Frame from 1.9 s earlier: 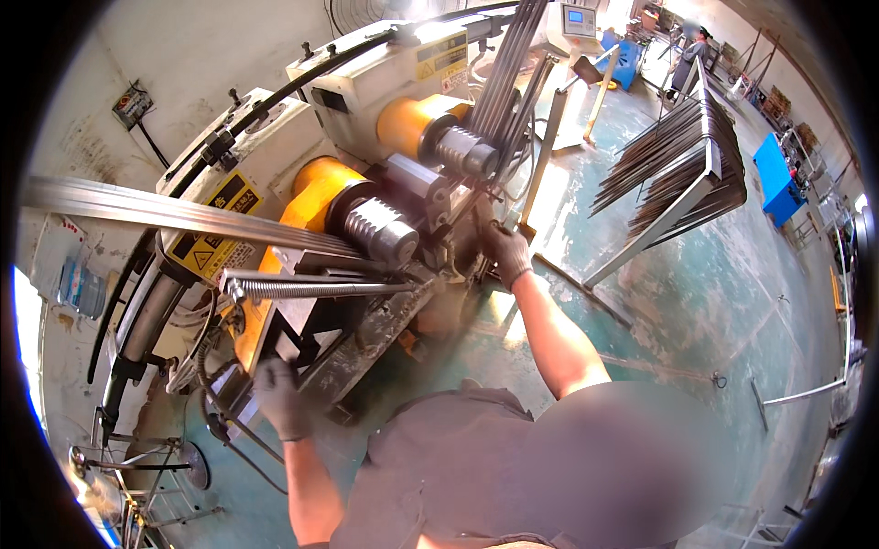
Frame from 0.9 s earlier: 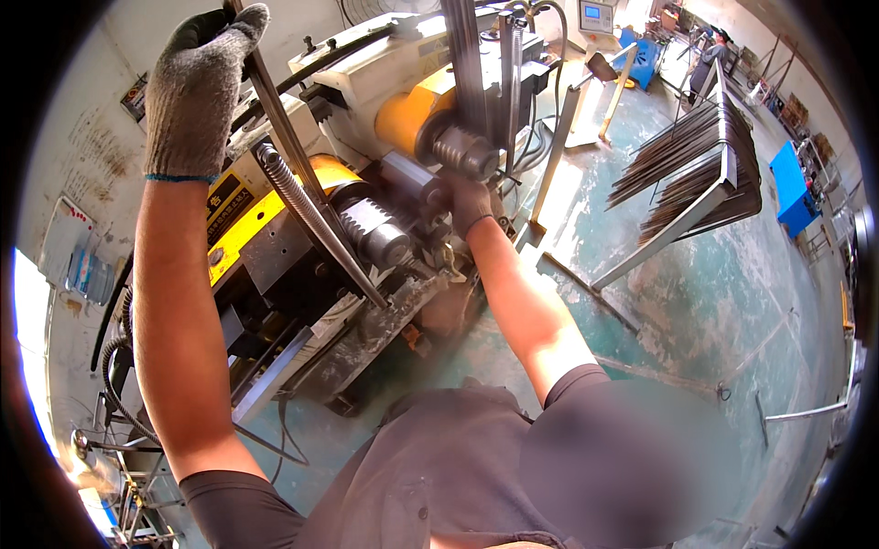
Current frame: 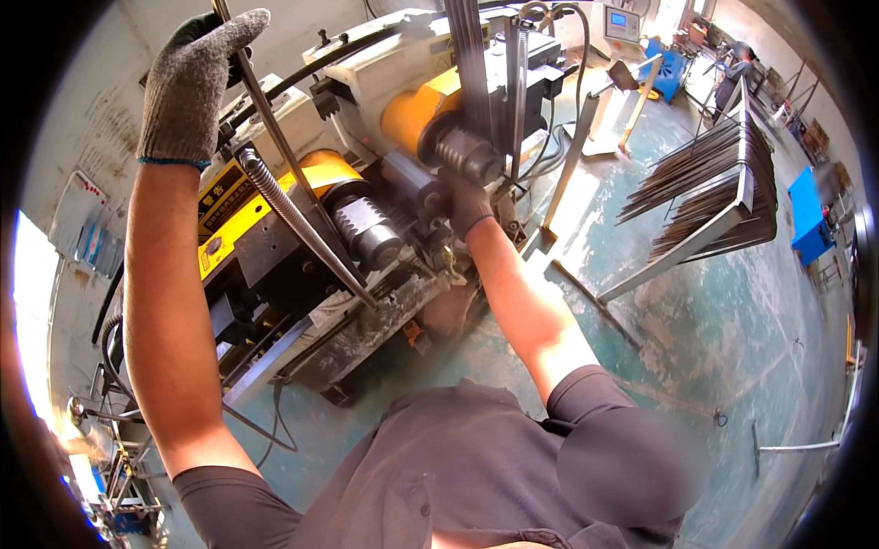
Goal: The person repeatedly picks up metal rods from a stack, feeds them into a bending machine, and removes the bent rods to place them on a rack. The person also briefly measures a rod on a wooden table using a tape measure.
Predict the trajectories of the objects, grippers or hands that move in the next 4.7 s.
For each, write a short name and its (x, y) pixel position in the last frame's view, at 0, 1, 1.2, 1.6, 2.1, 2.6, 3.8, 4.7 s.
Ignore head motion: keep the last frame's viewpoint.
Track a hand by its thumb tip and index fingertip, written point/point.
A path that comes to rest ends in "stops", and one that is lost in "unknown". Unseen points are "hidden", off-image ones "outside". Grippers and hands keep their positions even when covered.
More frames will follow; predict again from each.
bundle of dark metal rods: (429, 226) (441, 233) (437, 229) (435, 226) (558, 277) (763, 278) hidden hidden
left hand: (253, 22)/(247, 30) (230, 69)/(221, 58) (224, 65)/(219, 56) (215, 72)/(211, 62) (164, 282)/(166, 245) (518, 363)/(525, 354) (537, 448)/(535, 450) outside
right hand: (444, 173)/(441, 174) (431, 192)/(424, 197) (438, 186)/(431, 192) (434, 190)/(430, 191) (527, 237)/(523, 238) (755, 238)/(755, 239) (640, 329)/(637, 324) (400, 544)/(385, 533)

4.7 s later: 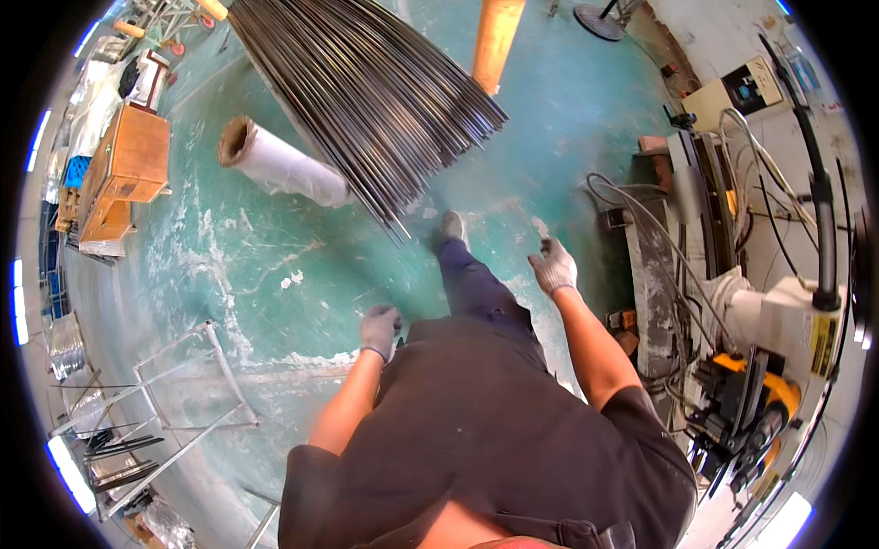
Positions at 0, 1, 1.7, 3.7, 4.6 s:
bundle of dark metal rods: hidden hidden (355, 53) (690, 455) (725, 434)
left hand: (393, 311)/(392, 308) (359, 216)/(358, 219) (372, 212)/(371, 212) (751, 208)/(749, 210) (764, 277)/(758, 282)
right hand: (532, 257)/(546, 242) (443, 149)/(451, 147) (416, 132)/(424, 145) (692, 459)/(691, 457) (716, 437)/(717, 438)

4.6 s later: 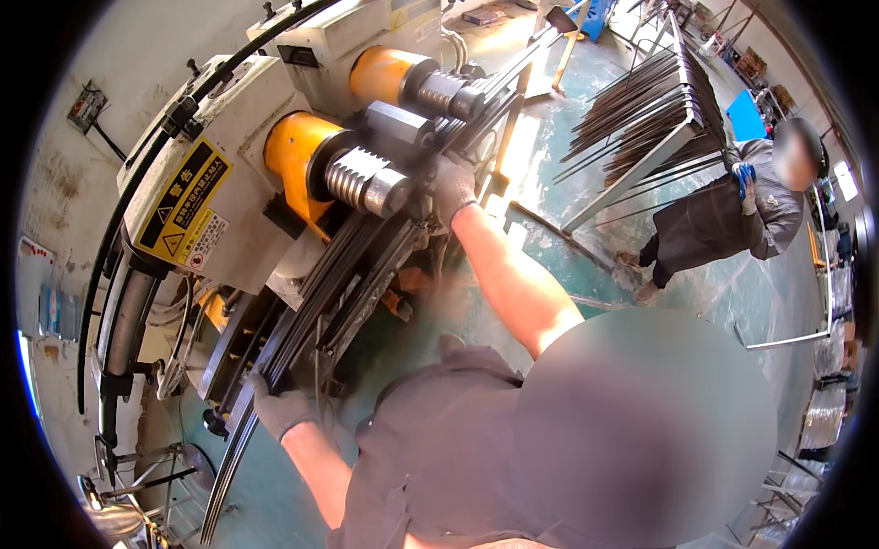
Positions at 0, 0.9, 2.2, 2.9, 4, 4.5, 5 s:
bundle of dark metal rods: (419, 185) (402, 182) (351, 231) (209, 432) (217, 417) (228, 301) (404, 177)
left hand: (250, 372)/(259, 364) (246, 368)/(254, 356) (241, 417)/(245, 389) (221, 513)/(219, 499) (213, 510)/(208, 498) (217, 524)/(217, 506) (320, 408)/(328, 398)
right hand: (427, 167)/(426, 161) (435, 142)/(424, 153) (459, 274)/(463, 289) (475, 356)/(485, 363) (450, 349)/(465, 350) (457, 345)/(467, 344) (458, 282)/(463, 276)

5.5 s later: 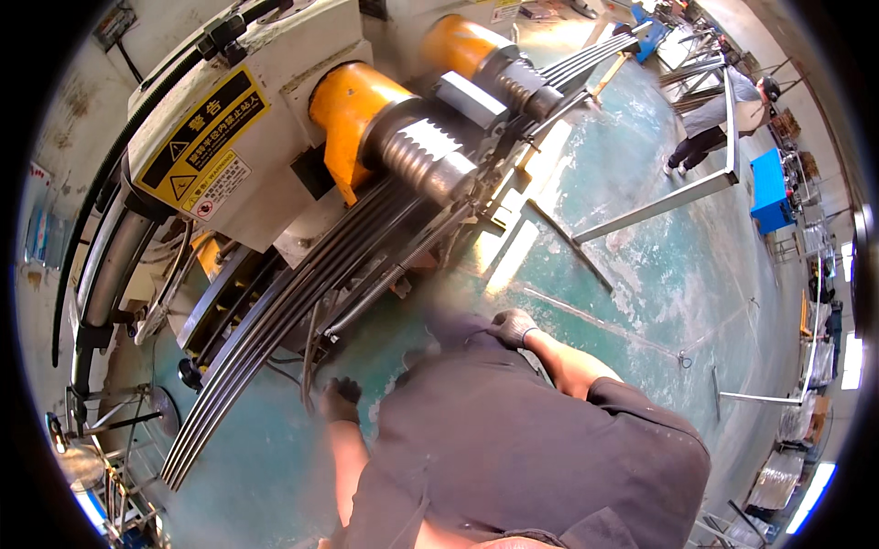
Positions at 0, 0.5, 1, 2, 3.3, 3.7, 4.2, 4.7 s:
bundle of dark metal rods: (453, 167) (453, 167) (480, 153) (486, 169) stops
left hand: (331, 378)/(335, 378) (300, 373)/(307, 369) (180, 392)/(176, 354) outside outside unknown
right hand: (489, 330)/(495, 328) (485, 270)/(486, 267) (497, 155)/(490, 152) (478, 109)/(473, 108) (475, 114)/(466, 109) (473, 117)/(469, 112) (469, 132)/(464, 133) (470, 129)/(463, 131)

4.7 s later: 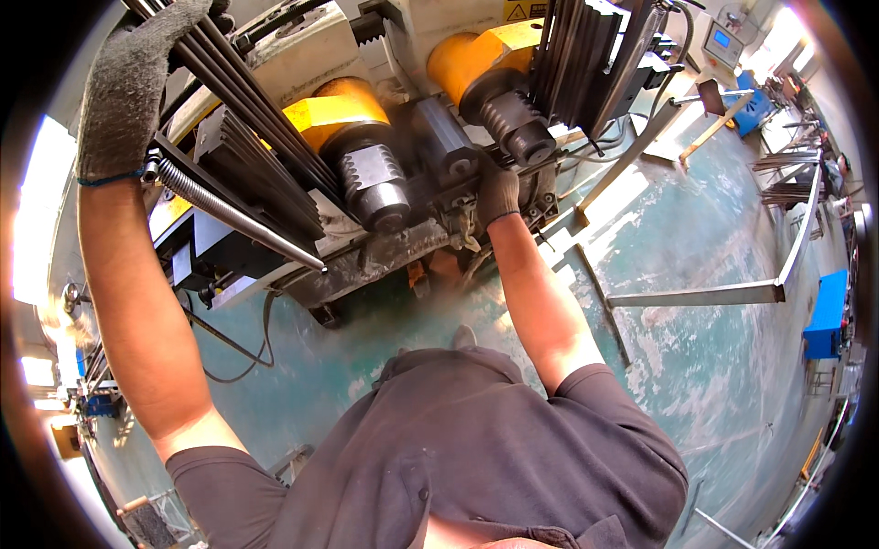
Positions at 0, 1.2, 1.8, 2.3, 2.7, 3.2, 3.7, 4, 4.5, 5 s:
bundle of dark metal rods: (446, 196) (631, 352) (763, 301) (792, 254) hidden hidden hidden hidden hidden hidden
left hand: (167, 42)/(177, 19) (214, 390)/(211, 331) (600, 354)/(601, 345) (566, 374)/(563, 366) (498, 446)/(505, 445) (398, 543)/(397, 542) (390, 547)/(392, 542) outside outside outside
right hand: (475, 155)/(472, 156) (648, 305)/(635, 312) (794, 284)/(794, 286) (793, 258)/(803, 252) (615, 366)/(617, 353) (440, 392)/(440, 378) (335, 501)/(327, 488) (317, 527)/(299, 511) (325, 532)/(312, 520) (318, 526)/(316, 519)

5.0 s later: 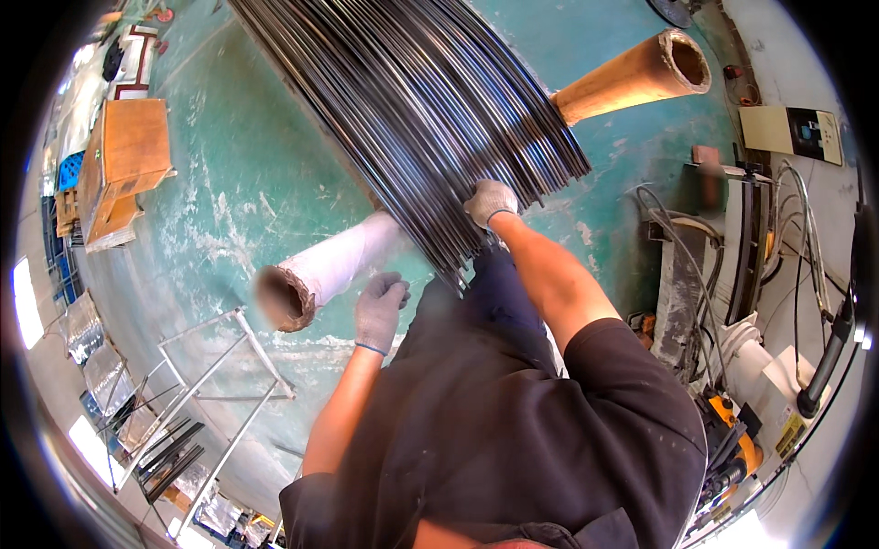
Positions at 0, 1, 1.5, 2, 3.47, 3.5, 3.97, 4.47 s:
bundle of dark metal rods: (391, 89) (391, 98) (438, 172) (508, 287) (713, 470) stops
left hand: (400, 284)/(400, 277) (423, 308)/(421, 299) (459, 236)/(465, 239) (529, 292)/(535, 290) (783, 321)/(777, 328) (782, 323)/(776, 330) (766, 370)/(760, 371) (770, 372)/(764, 372)
right hand: (471, 204)/(479, 196) (464, 214)/(482, 209) (559, 373)/(572, 378) (581, 437)/(583, 441) (696, 487)/(699, 482) (697, 488)/(700, 482) (700, 488)/(703, 482) (698, 483)/(703, 473)

